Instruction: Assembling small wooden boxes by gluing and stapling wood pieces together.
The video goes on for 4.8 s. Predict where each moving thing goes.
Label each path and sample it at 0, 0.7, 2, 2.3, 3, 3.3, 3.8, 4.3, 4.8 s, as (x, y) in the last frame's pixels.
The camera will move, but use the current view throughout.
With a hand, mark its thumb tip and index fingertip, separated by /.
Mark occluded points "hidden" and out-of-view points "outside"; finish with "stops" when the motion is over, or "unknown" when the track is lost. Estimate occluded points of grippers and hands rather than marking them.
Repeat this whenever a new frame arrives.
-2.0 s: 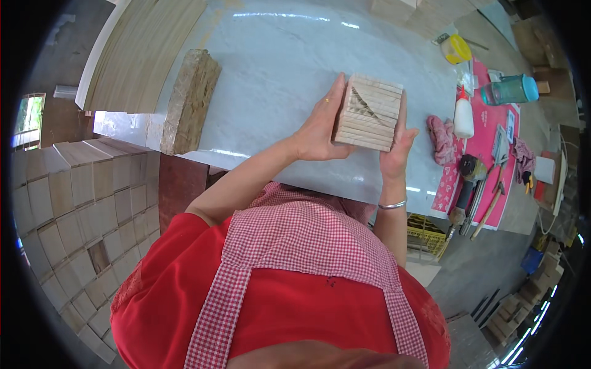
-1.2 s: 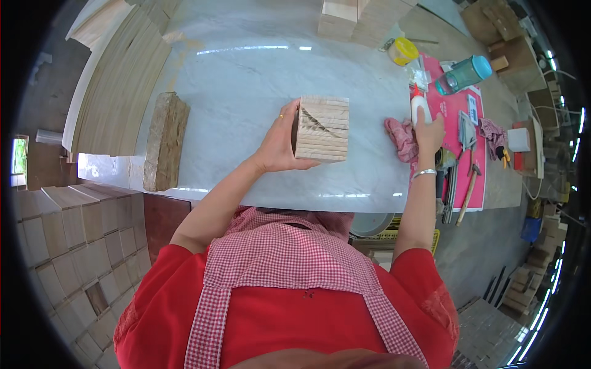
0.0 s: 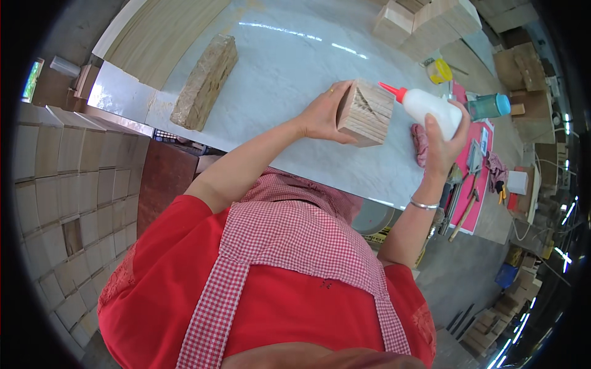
white plastic glue bottle: (432, 113) hidden (425, 106) (416, 102) (420, 108) (419, 107) (432, 118) (428, 117) (419, 114)
red nozzle cap: (396, 92) hidden (389, 91) (379, 89) (383, 94) (384, 94) (398, 103) (394, 104) (382, 101)

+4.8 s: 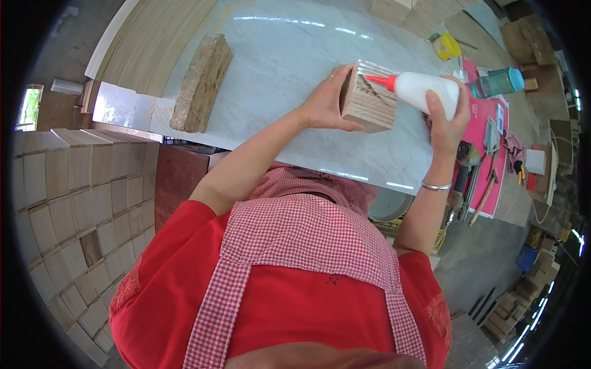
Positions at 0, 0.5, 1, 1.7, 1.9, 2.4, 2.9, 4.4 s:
white plastic glue bottle: (428, 93) (449, 108) (420, 93) (444, 108) (420, 98) (454, 118) (421, 100) (451, 124)
red nozzle cap: (386, 82) (412, 93) (379, 84) (404, 94) (379, 88) (419, 106) (379, 92) (413, 109)
right hand: (428, 92)/(443, 81) (451, 105)/(466, 94) (423, 92)/(437, 78) (444, 106)/(460, 94) (422, 97)/(439, 82) (456, 116)/(470, 105) (422, 98)/(437, 84) (453, 122)/(467, 110)

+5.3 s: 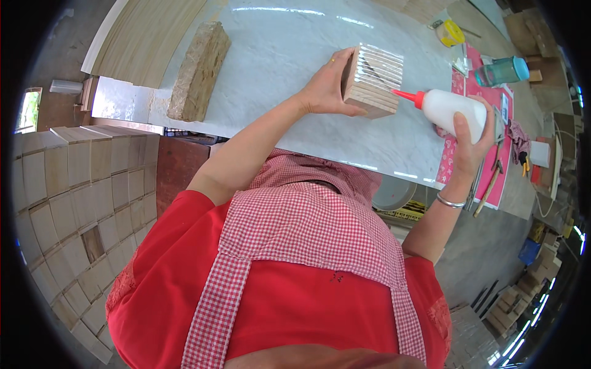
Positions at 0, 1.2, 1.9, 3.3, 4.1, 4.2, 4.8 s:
stack of small wooden boards: (373, 80) (374, 80) (373, 80) (374, 81) (407, 41) (417, 40) (447, 49)
white plastic glue bottle: (454, 113) (423, 103) (436, 116) (441, 126) (474, 141) (476, 142) (470, 148)
red nozzle cap: (414, 98) (380, 93) (393, 103) (401, 113) (463, 106) (468, 108) (477, 118)
left hand: (361, 114)/(358, 48) (363, 114)/(358, 49) (362, 114)/(358, 49) (361, 114)/(357, 48) (400, 67)/(385, 17) (410, 64)/(396, 16) (440, 71)/(437, 32)
right hand: (456, 112)/(470, 99) (425, 105)/(443, 87) (438, 117)/(455, 100) (442, 126)/(459, 110) (479, 152)/(488, 146) (478, 152)/(488, 148) (468, 154)/(477, 159)

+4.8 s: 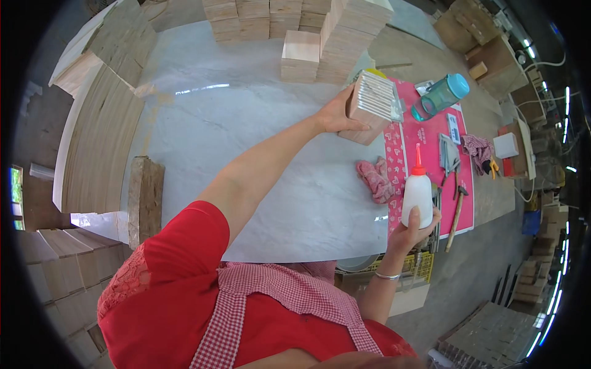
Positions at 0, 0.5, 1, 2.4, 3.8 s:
white plastic glue bottle: (417, 200) (345, 196) (287, 213) (271, 249) (267, 209)
red nozzle cap: (418, 166) (326, 163) (302, 184) (286, 224) (289, 200)
crumpled pink rag: (376, 180) (376, 180) (358, 181) (302, 221) (344, 195)
left hand: (369, 132)/(360, 85) (350, 199)/(351, 172) (298, 224)/(296, 204) (280, 259)/(282, 235) (280, 221)/(273, 196)
right hand: (415, 209)/(428, 207) (371, 205)/(366, 193) (343, 187)/(357, 176) (305, 215)/(311, 203) (269, 214)/(291, 205)

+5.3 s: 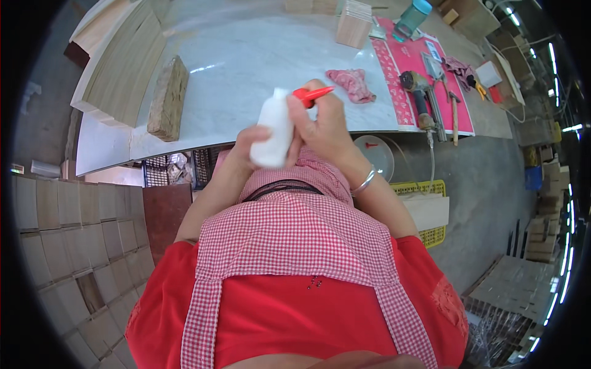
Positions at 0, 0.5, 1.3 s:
white plastic glue bottle: (273, 132) (282, 85) (272, 37)
red nozzle cap: (309, 96) (356, 80) (362, 110)
left hand: (264, 125)/(299, 124) (296, 90)/(297, 84) (284, 44)/(282, 37)
right hand: (291, 103)/(298, 103) (351, 84)/(360, 79) (352, 115)/(366, 107)

